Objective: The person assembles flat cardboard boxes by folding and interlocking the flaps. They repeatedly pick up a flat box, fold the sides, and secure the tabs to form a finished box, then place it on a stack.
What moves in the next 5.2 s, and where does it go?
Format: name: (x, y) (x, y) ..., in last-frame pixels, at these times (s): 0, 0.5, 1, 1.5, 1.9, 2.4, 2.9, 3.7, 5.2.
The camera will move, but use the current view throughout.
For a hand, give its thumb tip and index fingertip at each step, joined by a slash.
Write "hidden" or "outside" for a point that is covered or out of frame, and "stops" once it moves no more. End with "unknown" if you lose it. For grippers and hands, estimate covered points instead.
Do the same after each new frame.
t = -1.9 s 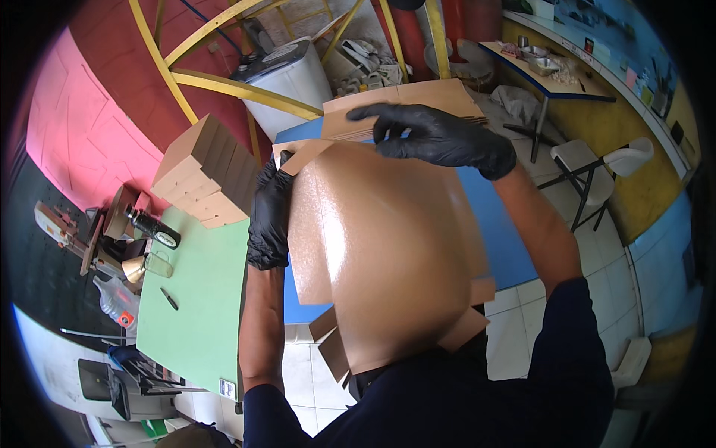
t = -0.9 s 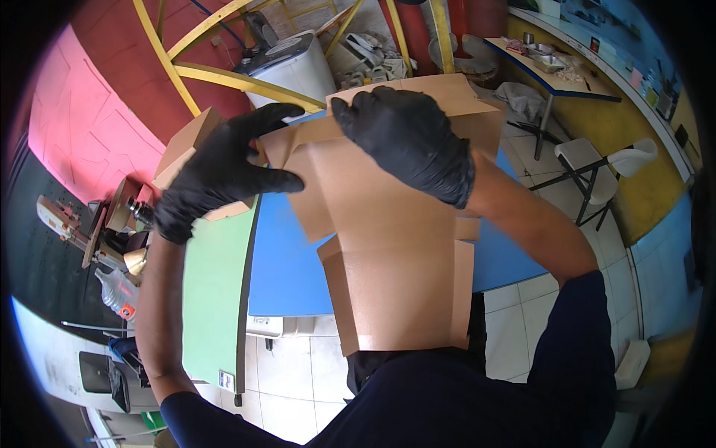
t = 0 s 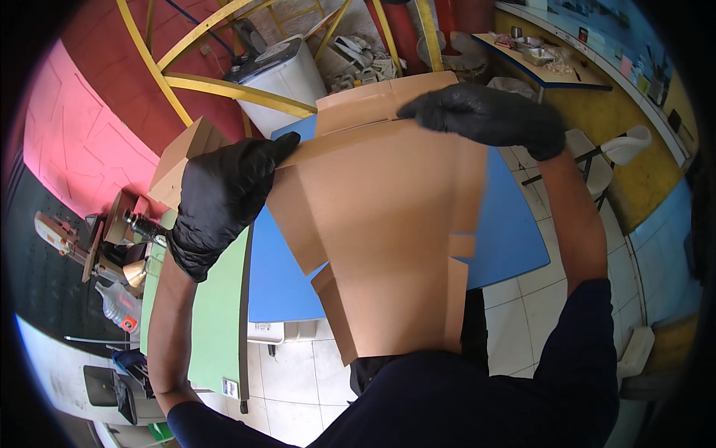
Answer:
brown cardboard pizza box: (386, 237) (385, 242) (380, 264) (354, 252) (334, 248) (365, 230) (370, 227) (370, 223) (363, 193)
left hand: (272, 172)/(291, 137) (313, 172)/(300, 169) (273, 204)/(264, 200) (230, 208)/(221, 203) (209, 204)/(209, 175) (257, 184)/(255, 165) (248, 149)/(252, 155) (268, 169)/(282, 165) (305, 209)/(305, 203)
right hand: (422, 138)/(403, 110) (385, 155)/(374, 125) (346, 171)/(337, 157) (418, 148)/(406, 128) (437, 158)/(408, 113) (433, 79)/(431, 67) (418, 89)/(402, 71) (428, 129)/(419, 116) (408, 145)/(405, 142)

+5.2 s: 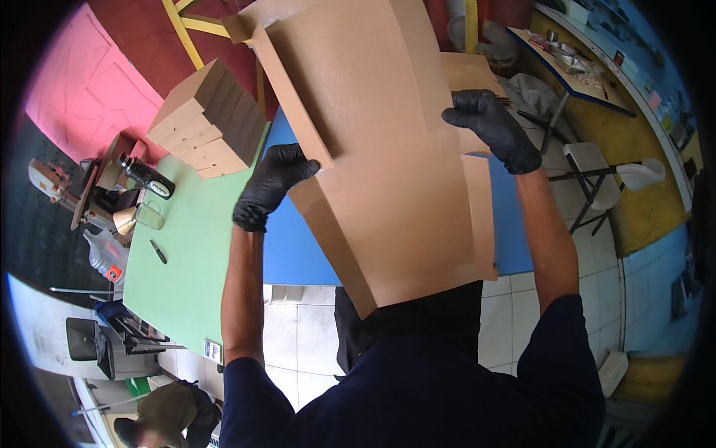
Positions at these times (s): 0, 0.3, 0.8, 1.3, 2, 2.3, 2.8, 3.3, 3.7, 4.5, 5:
brown cardboard pizza box: (386, 157) (394, 149) (392, 201) (393, 220) (398, 224) (396, 219) (381, 224) (367, 228) (365, 225) (390, 219) (385, 209)
left hand: (320, 164)/(320, 158) (311, 160)/(321, 151) (338, 189)/(350, 193) (338, 215)/(348, 217) (349, 256)/(358, 262) (357, 274)/(361, 279) (356, 312)/(356, 314) (336, 311)/(341, 316) (310, 309)/(331, 314) (349, 323)/(351, 323) (370, 329)/(370, 329)
right hand: (442, 117)/(438, 113) (449, 119)/(440, 113) (441, 178)/(437, 184) (444, 208)/(440, 204) (452, 231)/(449, 231) (457, 251)/(450, 255) (448, 284)/(445, 283) (452, 261)/(452, 248) (474, 230)/(480, 215) (465, 311)/(458, 301) (461, 299)/(454, 299)

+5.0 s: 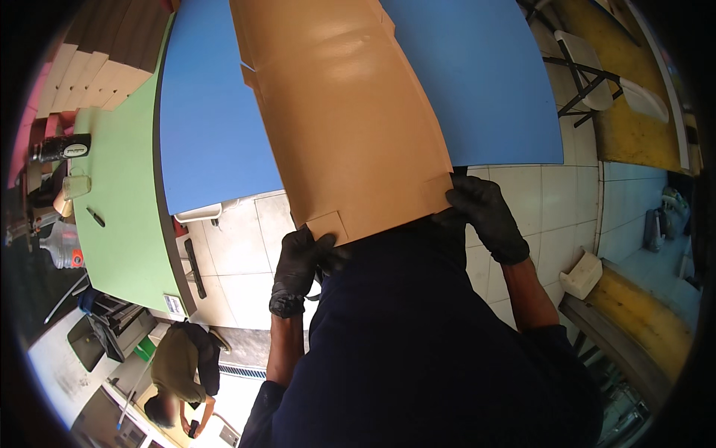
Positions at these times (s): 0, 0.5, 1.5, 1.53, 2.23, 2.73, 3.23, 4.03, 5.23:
brown cardboard pizza box: (333, 73) (398, 61) hidden hidden outside (493, 52) (395, 90) (198, 24) (315, 75)
left hand: (335, 236)/(335, 234) (412, 242)/(419, 209) unknown
right hand: (451, 192)/(441, 190) (498, 155)/(503, 126) unknown

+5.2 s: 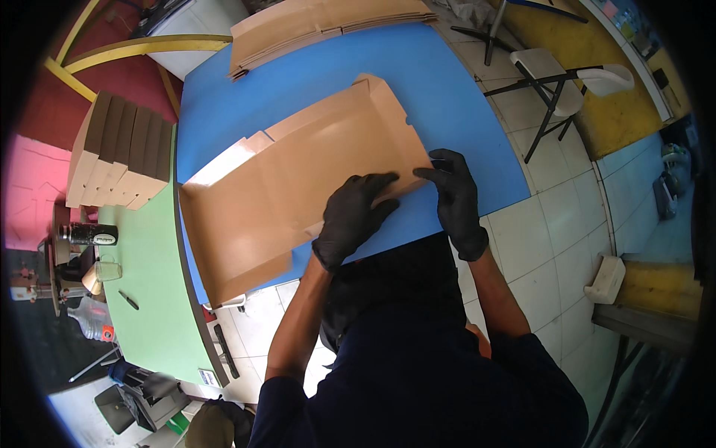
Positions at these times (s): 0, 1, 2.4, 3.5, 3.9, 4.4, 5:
brown cardboard pizza box: (296, 185) (309, 182) (319, 205) (319, 151) (309, 160) (318, 159) (312, 160)
left hand: (395, 201)/(393, 188) (443, 165)/(441, 162) (464, 240)/(468, 234) (407, 269)/(401, 257) (388, 259)/(377, 255) (367, 264)/(364, 259) (366, 261)/(364, 249)
right hand: (439, 184)/(425, 165) (453, 183)/(457, 168) (476, 159)/(483, 131) (439, 224)/(438, 207) (404, 252)/(402, 241) (392, 255)/(389, 233) (377, 255)/(379, 225)

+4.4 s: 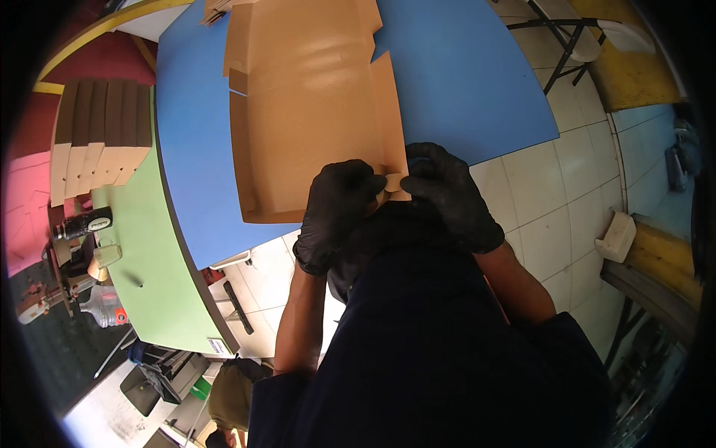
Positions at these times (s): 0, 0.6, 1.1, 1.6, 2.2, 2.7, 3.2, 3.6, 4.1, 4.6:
brown cardboard pizza box: (311, 78) (304, 79) (285, 79) (256, 140) (258, 132) (277, 124) (279, 118) (281, 118) (277, 121) (276, 127)
left hand: (378, 196)/(374, 189) (377, 192)/(373, 178) (349, 167)/(341, 148) (314, 213)/(293, 173) (356, 161)/(360, 140) (406, 102)/(408, 104) (417, 89)/(413, 91) (407, 86)/(409, 85) (416, 91)/(417, 98) (415, 95)/(416, 102)
right hand: (407, 183)/(402, 158) (389, 183)/(390, 148) (366, 210)/(354, 165) (448, 119)/(408, 97) (423, 122)/(405, 98) (409, 109)/(423, 86) (427, 114)/(437, 94) (423, 111)/(434, 95) (421, 109)/(431, 91) (421, 102)/(433, 84)

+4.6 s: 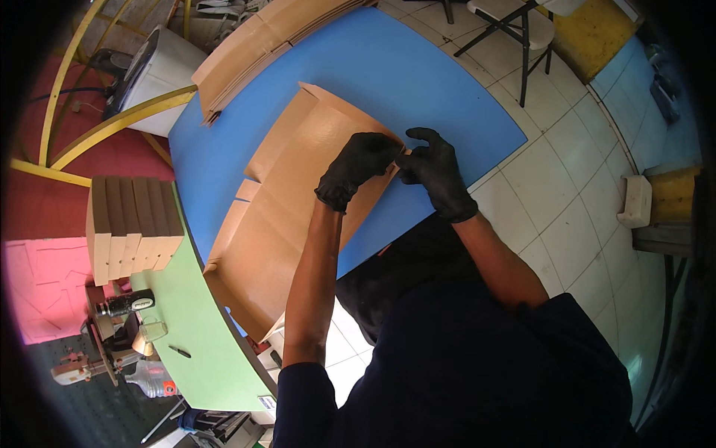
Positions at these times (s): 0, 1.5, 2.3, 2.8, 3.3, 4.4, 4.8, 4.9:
brown cardboard pizza box: (289, 207) (290, 177) (291, 169) (285, 172) (286, 173) (287, 173) (325, 181) (338, 187)
left hand: (393, 151)/(397, 156) (374, 234)/(366, 244) (355, 240)/(357, 243) (364, 244)/(361, 240) (366, 242)/(363, 236) (377, 231)/(372, 226) (280, 223)/(258, 224) (289, 218)/(266, 216)
right hand: (397, 157)/(406, 136) (382, 230)/(372, 202) (372, 236)/(369, 213) (371, 232)/(368, 203) (371, 229)/(371, 206) (379, 212)/(378, 191) (406, 195)/(406, 154) (383, 164)/(386, 126)

